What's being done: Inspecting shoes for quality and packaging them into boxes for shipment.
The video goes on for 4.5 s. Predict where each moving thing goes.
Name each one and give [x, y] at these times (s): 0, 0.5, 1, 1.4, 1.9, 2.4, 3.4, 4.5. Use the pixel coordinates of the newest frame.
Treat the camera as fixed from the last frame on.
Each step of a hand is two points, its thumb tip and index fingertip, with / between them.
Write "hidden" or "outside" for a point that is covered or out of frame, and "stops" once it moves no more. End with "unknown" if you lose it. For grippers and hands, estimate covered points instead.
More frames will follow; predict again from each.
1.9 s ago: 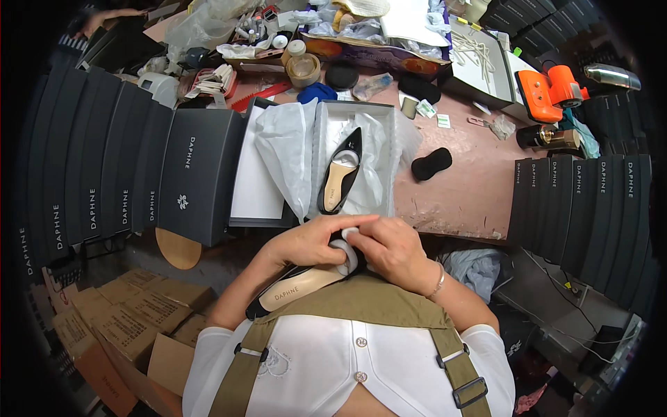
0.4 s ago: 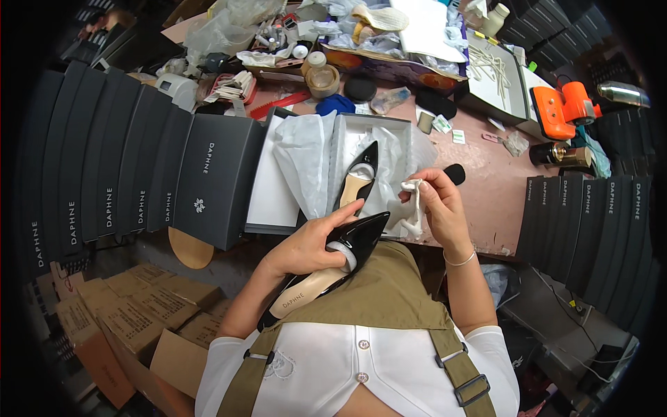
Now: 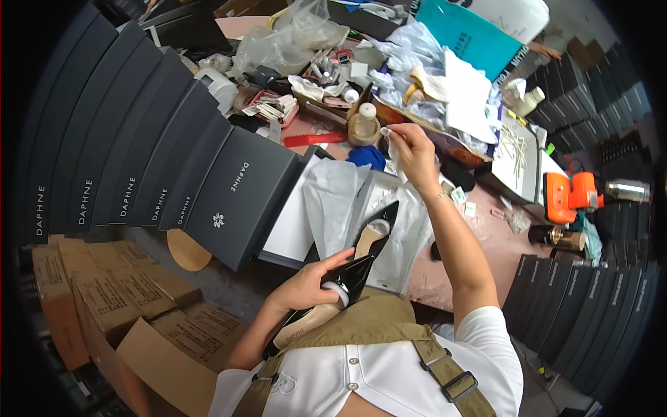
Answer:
black patent high-heeled shoe: [328, 300] [328, 291] [332, 296] [327, 302] [343, 306] [350, 314] [335, 288] [344, 289]
small white wiping cloth: [393, 151] [363, 123] [415, 142] [364, 123] [388, 294] [410, 311] [434, 288] [430, 268]
clear plastic bottle with white cap: [366, 121] [362, 123] [394, 121] [361, 126] [367, 123] stops
left hand: [337, 293]/[351, 250] [339, 283]/[347, 247] [343, 287]/[353, 251] [340, 293]/[349, 254] [361, 300]/[381, 264] [372, 311]/[397, 283] [354, 281]/[374, 257] [365, 279]/[383, 254]
right hand: [393, 135]/[391, 128] [364, 126]/[370, 108] [428, 124]/[438, 122] [366, 113]/[368, 105] [392, 302]/[390, 292] [405, 301]/[408, 294] [425, 288]/[428, 282] [382, 293]/[381, 287]

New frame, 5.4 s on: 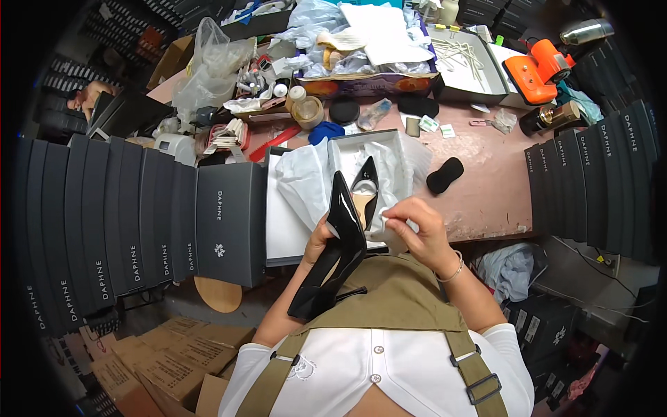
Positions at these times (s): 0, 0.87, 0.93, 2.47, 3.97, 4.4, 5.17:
black patent high-heeled shoe: [336, 250] [332, 255] [328, 253] [359, 242] [353, 229] [341, 227] [336, 218]
small white wiping cloth: [388, 224] [408, 150] [427, 129] [456, 119] stops
black polishing sponge: [445, 175] [445, 175] [445, 175] [354, 194] [354, 178] [416, 196] [363, 219]
left hand: [334, 224]/[347, 195] [327, 243]/[361, 204] [313, 241]/[354, 209] [360, 231]/[363, 213] [356, 231]/[348, 198] [309, 206]/[325, 199] [317, 201]/[312, 195]
right hand: [390, 225]/[388, 217] [415, 129]/[414, 123] [448, 114]/[447, 110] [360, 186]/[356, 172] [371, 189]/[361, 172] [418, 185]/[416, 178] [379, 227]/[368, 205]

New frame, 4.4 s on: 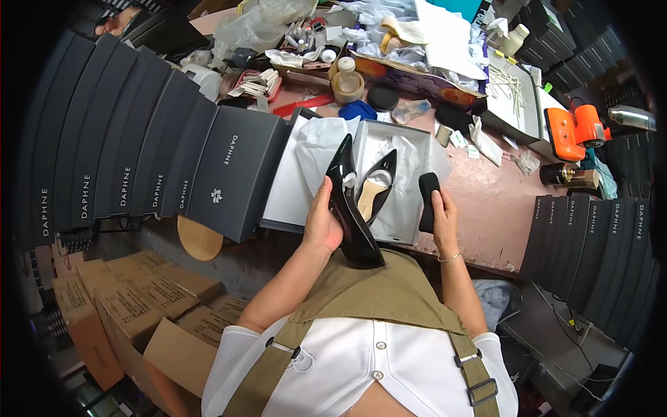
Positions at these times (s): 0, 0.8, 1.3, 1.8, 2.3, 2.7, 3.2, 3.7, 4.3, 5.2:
black patent high-heeled shoe: [348, 208] [347, 198] [356, 218] [371, 205] [381, 192] [388, 202] [375, 216] [371, 213] [373, 208] [371, 217]
small white wiping cloth: [485, 143] [485, 143] [485, 143] [485, 143] [471, 141] [432, 243] [391, 250] [379, 226] [380, 221] [381, 230]
black polishing sponge: [428, 201] [377, 207] [460, 205] [449, 199] stops
left hand: [324, 178]/[339, 176] [334, 176]/[329, 169] [341, 193]/[336, 182] [360, 181]/[359, 175] [373, 173]/[365, 164] [386, 175]/[373, 167] [375, 190]/[367, 178] [374, 193]/[364, 183] [374, 190]/[364, 180] [373, 196]/[358, 182]
right hand: [434, 192]/[431, 185] [389, 220]/[385, 196] [458, 202]/[462, 191] [474, 156]/[478, 151] [474, 127]/[476, 131] [432, 228]/[432, 218] [394, 256]/[385, 243] [386, 247]/[378, 234] [390, 243]/[382, 230] [387, 249]/[379, 238]

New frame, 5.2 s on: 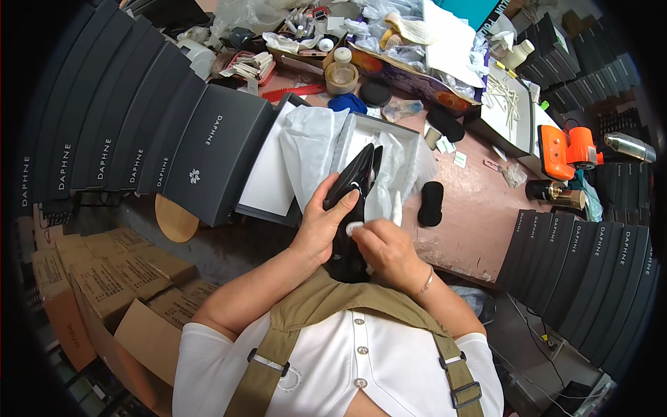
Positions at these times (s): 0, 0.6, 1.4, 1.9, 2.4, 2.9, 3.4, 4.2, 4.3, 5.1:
small white wiping cloth: [359, 227] [355, 221] [359, 241] [391, 223] [386, 172] [468, 173] stops
black polishing sponge: [430, 204] [430, 204] [430, 204] [430, 204] [430, 204] [429, 203] [366, 195] [379, 192] [401, 160] [402, 178]
left hand: [354, 192]/[340, 175] [353, 190]/[341, 176] [329, 178]/[338, 174] [335, 171]/[341, 169] [335, 178]/[347, 175] [333, 175]/[343, 172] [346, 173]/[356, 172] [345, 179]/[358, 176] [349, 181]/[362, 179] [353, 185]/[367, 180]
right hand: [363, 247]/[356, 235] [363, 243]/[355, 228] [369, 237]/[362, 227] [393, 218]/[393, 213] [390, 171]/[389, 162] [427, 200]/[438, 186] [352, 221]/[360, 215] [362, 203]/[371, 203] [385, 162]/[393, 163] [390, 189]/[394, 179]

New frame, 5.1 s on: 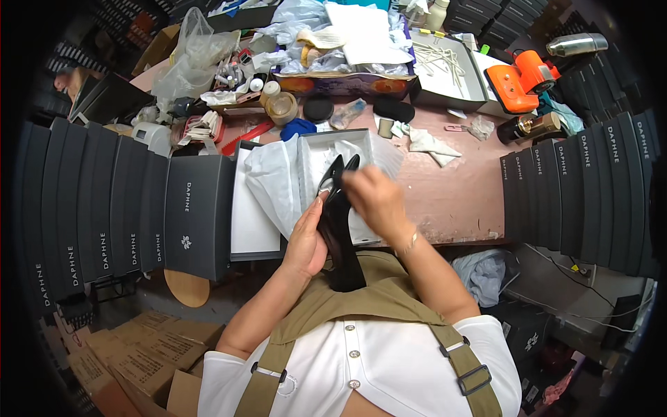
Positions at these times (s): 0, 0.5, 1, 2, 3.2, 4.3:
black patent high-heeled shoe: [336, 227] [304, 220] [306, 225] [330, 242] [334, 222] [335, 234]
small white wiping cloth: [431, 146] [431, 146] [431, 146] [431, 146] [438, 148] [345, 231]
black polishing sponge: [349, 179] [389, 221] [376, 232] [353, 183] [404, 190] [404, 190]
left hand: [316, 202]/[330, 192] [290, 204]/[330, 199] [298, 205]/[327, 193] [332, 224]/[345, 213] [332, 228]/[339, 223] [338, 247]/[345, 233]
right hand: [350, 192]/[349, 182] [390, 206]/[386, 205] [370, 228]/[370, 212] [352, 167]/[351, 161] [408, 138]/[412, 134] [350, 248]/[348, 240]

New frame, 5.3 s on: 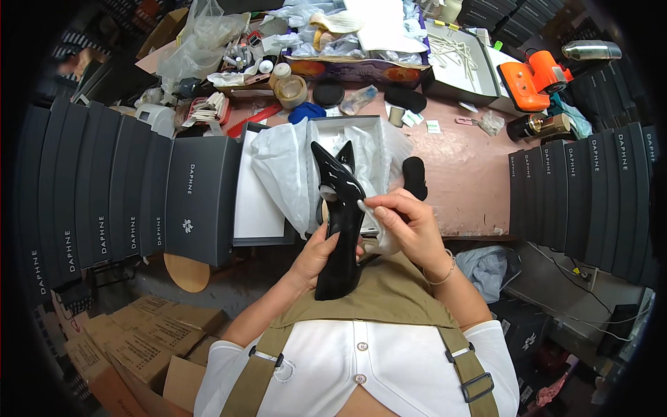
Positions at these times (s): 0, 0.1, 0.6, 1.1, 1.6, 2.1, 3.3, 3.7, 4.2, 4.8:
black patent high-heeled shoe: [342, 223] [340, 222] [319, 219] [318, 216] [323, 220] [327, 224] [321, 221] [324, 221] [323, 219] [327, 213]
small white wiping cloth: [377, 227] [371, 229] [312, 216] [305, 224] [317, 224] [357, 219] [346, 215] [346, 218] [343, 211] [411, 119]
left hand: [341, 230]/[350, 222] [339, 229]/[349, 221] [319, 224]/[331, 215] [316, 222]/[325, 210] [322, 229]/[330, 212] [327, 236]/[335, 219] [318, 230]/[327, 216] [322, 231]/[329, 215] [326, 229]/[330, 215] [326, 220]/[334, 213]
right hand: [375, 217]/[368, 199] [371, 220]/[363, 203] [342, 233]/[323, 220] [329, 231]/[320, 217] [337, 238]/[333, 230] [341, 252]/[336, 246] [338, 257]/[330, 244] [340, 257]/[334, 249] [341, 238]/[333, 231] [417, 141]/[429, 121]

